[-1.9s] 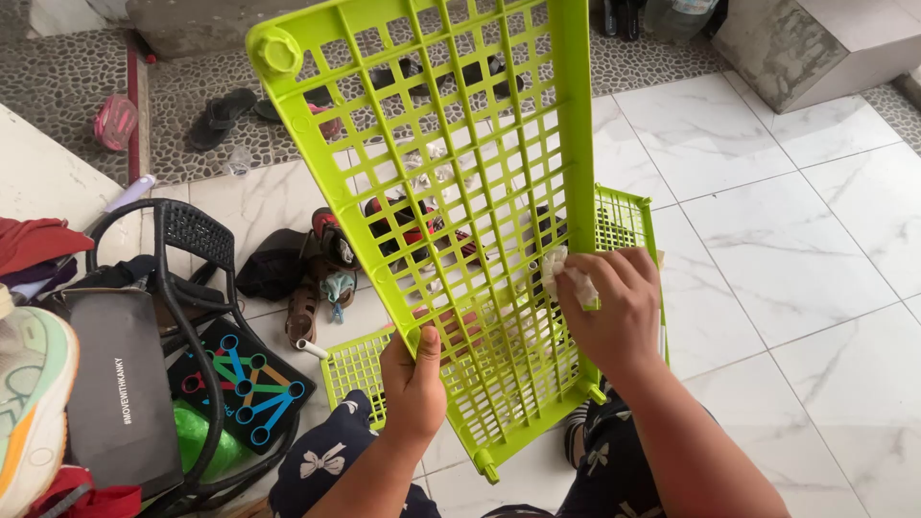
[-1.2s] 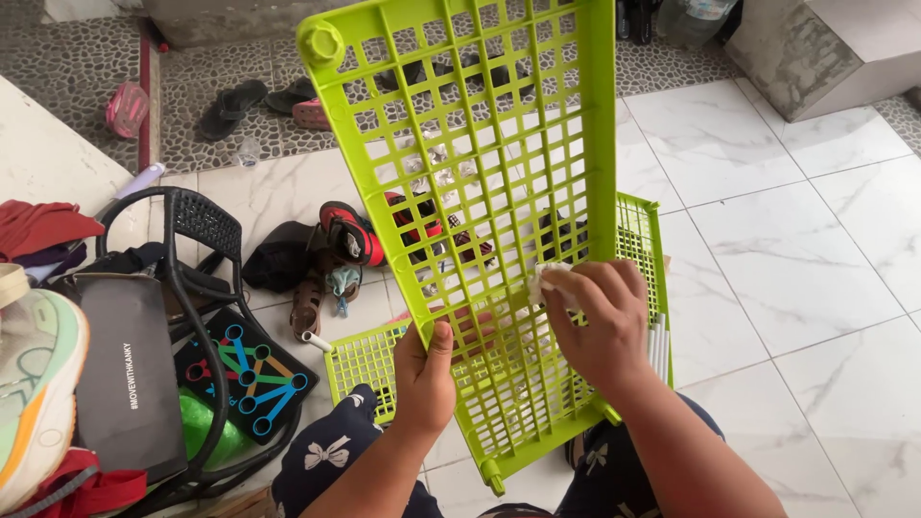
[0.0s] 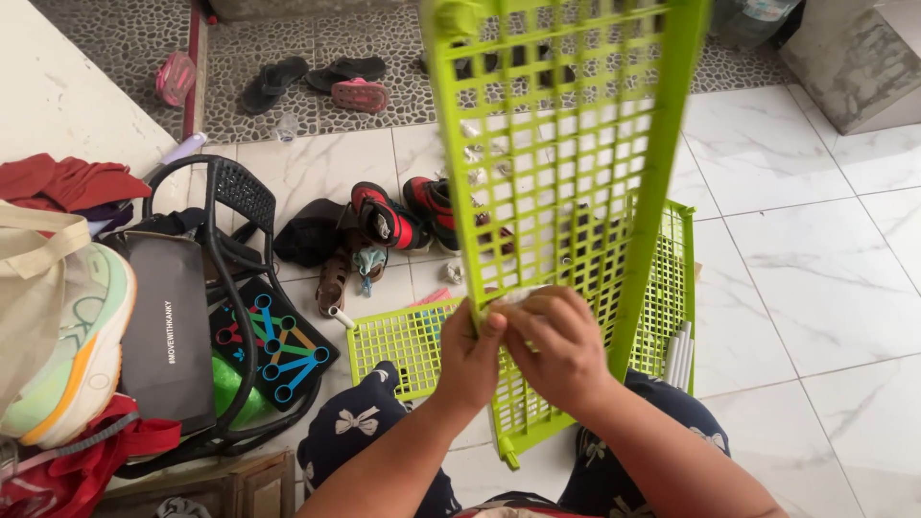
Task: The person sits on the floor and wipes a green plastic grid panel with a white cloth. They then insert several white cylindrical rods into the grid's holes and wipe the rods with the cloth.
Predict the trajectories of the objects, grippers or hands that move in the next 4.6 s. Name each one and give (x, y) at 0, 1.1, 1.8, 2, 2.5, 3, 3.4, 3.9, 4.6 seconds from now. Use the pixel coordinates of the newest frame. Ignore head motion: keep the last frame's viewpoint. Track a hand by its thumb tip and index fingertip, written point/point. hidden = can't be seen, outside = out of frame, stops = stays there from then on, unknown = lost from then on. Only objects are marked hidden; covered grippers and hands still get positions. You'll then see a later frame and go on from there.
green plastic grid panel: (555, 216) (546, 214) (538, 211) (553, 215) (542, 213) (579, 213) (577, 217) (593, 225) (578, 222)
crumpled white cloth: (509, 302) (522, 301) (530, 297) (536, 295) (534, 303) (533, 294) (531, 295) (534, 298) (544, 290)
left hand: (498, 315)/(510, 303) (485, 308)/(507, 289) (481, 303)/(502, 282) (502, 319)/(514, 291) (500, 315)/(510, 294) (516, 320)/(518, 298) (514, 322)/(520, 300) (526, 321)/(528, 307) (511, 323)/(522, 294)
right hand: (505, 322)/(504, 307) (516, 316)/(506, 294) (518, 298)/(523, 285) (528, 291)/(540, 286) (521, 310)/(532, 303) (523, 315)/(513, 297) (517, 326)/(505, 304) (522, 328)/(509, 308) (545, 304)/(540, 293)

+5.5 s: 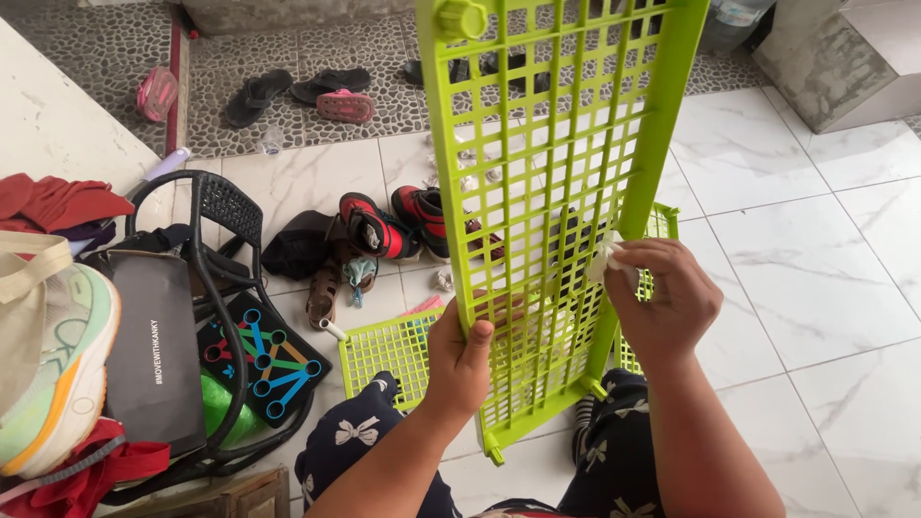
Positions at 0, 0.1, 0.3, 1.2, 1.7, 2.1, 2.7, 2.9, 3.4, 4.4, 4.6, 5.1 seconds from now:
green plastic grid panel: (544, 223) (545, 225) (545, 224) (550, 229) (544, 229) (546, 238) (591, 253) (569, 247) (561, 262) (552, 280) (547, 281) (556, 283)
crumpled white cloth: (607, 259) (592, 264) (574, 268) (596, 260) (611, 261) (654, 259) (686, 234) (666, 234) (660, 238) (630, 254) (633, 251) (640, 254)
left hand: (486, 323)/(502, 296) (487, 323)/(505, 297) (489, 324)/(507, 297) (490, 330)/(510, 302) (484, 331)/(505, 303) (486, 338)/(501, 306) (519, 360)/(526, 329) (506, 351)/(518, 322) (512, 356)/(527, 318) (508, 339)/(528, 317) (511, 340)/(528, 318) (511, 348)/(527, 317)
right hand: (609, 260)/(623, 249) (596, 266)/(600, 256) (572, 282)/(563, 272) (579, 274)/(578, 269) (597, 265)/(610, 262) (649, 246)/(661, 234) (696, 230)/(697, 260) (664, 232)/(677, 239) (666, 245)/(666, 229) (624, 250)/(622, 242) (633, 252)/(628, 237) (634, 249)/(637, 237)

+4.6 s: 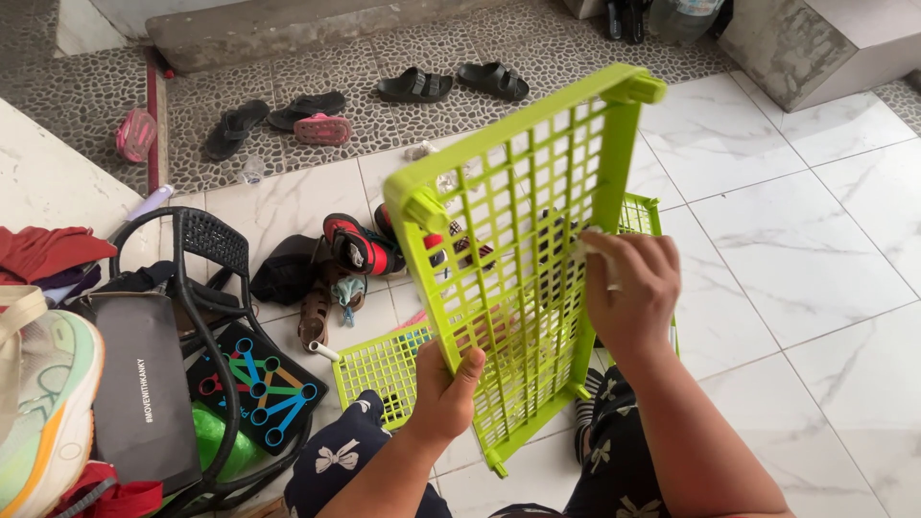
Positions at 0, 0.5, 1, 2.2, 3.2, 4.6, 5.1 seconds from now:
crumpled white cloth: (594, 248) (601, 250) (587, 251) (584, 232) (591, 236) (585, 250) (594, 259)
right hand: (596, 249)/(588, 235) (596, 246)/(596, 235) (583, 249)/(581, 242) (586, 255)/(590, 233) (599, 253)/(590, 239) (582, 260)/(591, 251) (589, 260)/(607, 257)

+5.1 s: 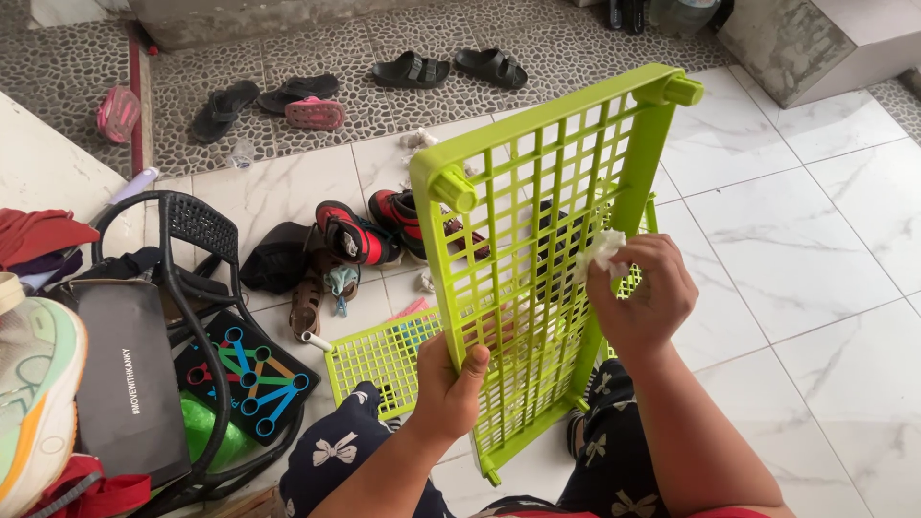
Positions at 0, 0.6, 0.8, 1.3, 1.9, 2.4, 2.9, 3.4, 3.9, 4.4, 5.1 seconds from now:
green plastic grid panel: (530, 285) (527, 282) (528, 284) (527, 285) (554, 291) (559, 302) (532, 292) (531, 283) (528, 277) (528, 282) (533, 289)
crumpled white cloth: (603, 255) (554, 273) (552, 278) (559, 276) (596, 260) (599, 258) (562, 270) (568, 270) (558, 278) (556, 276) (525, 282)
left hand: (485, 348)/(505, 323) (485, 347)/(501, 318) (492, 346)/(504, 327) (490, 344)/(502, 324) (512, 357)/(509, 349) (519, 352)/(512, 349) (498, 344)/(499, 348) (492, 341)/(495, 327) (489, 342)/(498, 323) (491, 341)/(493, 330) (492, 335)/(502, 319)
right hand: (597, 255)/(617, 253) (552, 289)/(546, 276) (557, 287)/(550, 274) (561, 285)/(561, 271) (585, 259)/(603, 256) (586, 263)/(601, 257) (552, 276)/(565, 271) (560, 272)/(572, 266) (545, 279)/(561, 273) (547, 283)/(564, 269) (520, 307)/(517, 285)

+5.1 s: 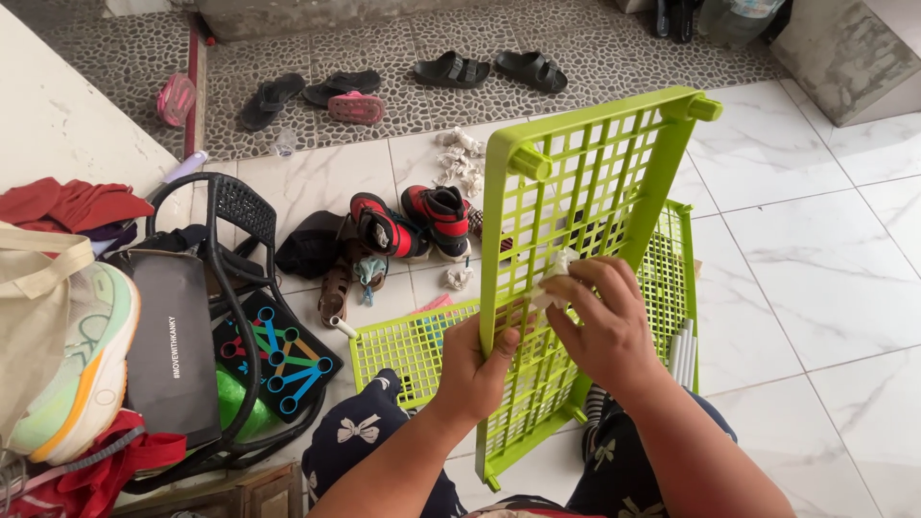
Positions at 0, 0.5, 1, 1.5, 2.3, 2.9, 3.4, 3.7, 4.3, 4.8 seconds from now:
green plastic grid panel: (564, 288) (567, 287) (574, 296) (575, 295) (578, 292) (583, 282) (587, 285) (587, 285) (583, 287) (573, 281)
crumpled white cloth: (557, 281) (564, 280) (539, 294) (540, 295) (561, 283) (588, 273) (594, 267) (587, 272) (583, 268) (628, 253)
left hand: (520, 330)/(530, 317) (522, 329)/(527, 320) (534, 332)/(530, 327) (530, 329)/(528, 328) (540, 332)/(529, 328) (541, 335)/(534, 309) (540, 336)/(533, 308) (542, 337)/(534, 309) (538, 334)/(528, 327) (527, 331)/(514, 324)
right hand: (550, 305)/(550, 283) (574, 299)/(557, 284) (542, 320)/(530, 300) (545, 318)/(530, 300) (554, 285)/(569, 283) (574, 275)/(586, 281) (587, 276)/(598, 270) (575, 287)/(574, 279) (571, 290)/(565, 277) (627, 271)/(647, 248)

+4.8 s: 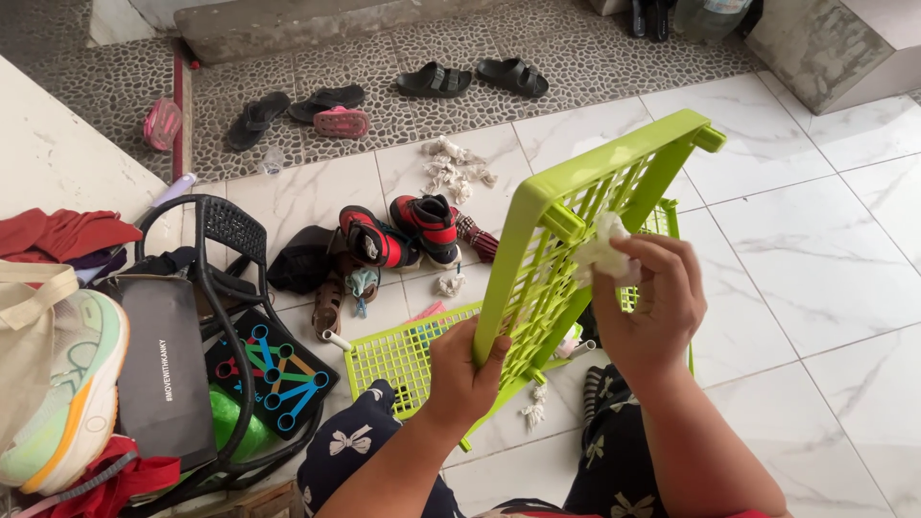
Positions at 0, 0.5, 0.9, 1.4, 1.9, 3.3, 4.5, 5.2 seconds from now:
green plastic grid panel: (554, 282) (570, 292) (564, 294) (574, 302) (575, 317) (538, 337) stops
crumpled white cloth: (603, 252) (580, 272) (573, 268) (575, 275) (545, 270) (623, 252) (683, 223) (711, 247)
left hand: (511, 334)/(499, 328) (520, 343)/(512, 329) (516, 338)/(508, 335) (522, 339)/(515, 332) (520, 335)/(525, 323) (478, 329)/(499, 311) (503, 343)/(508, 355) (493, 331)/(510, 325)
right hand: (603, 270)/(621, 246) (575, 271)/(580, 260) (574, 271)/(572, 264) (577, 292)/(580, 276) (557, 292)/(546, 274) (619, 259)/(625, 239) (650, 231)/(660, 191) (688, 242)/(684, 219)

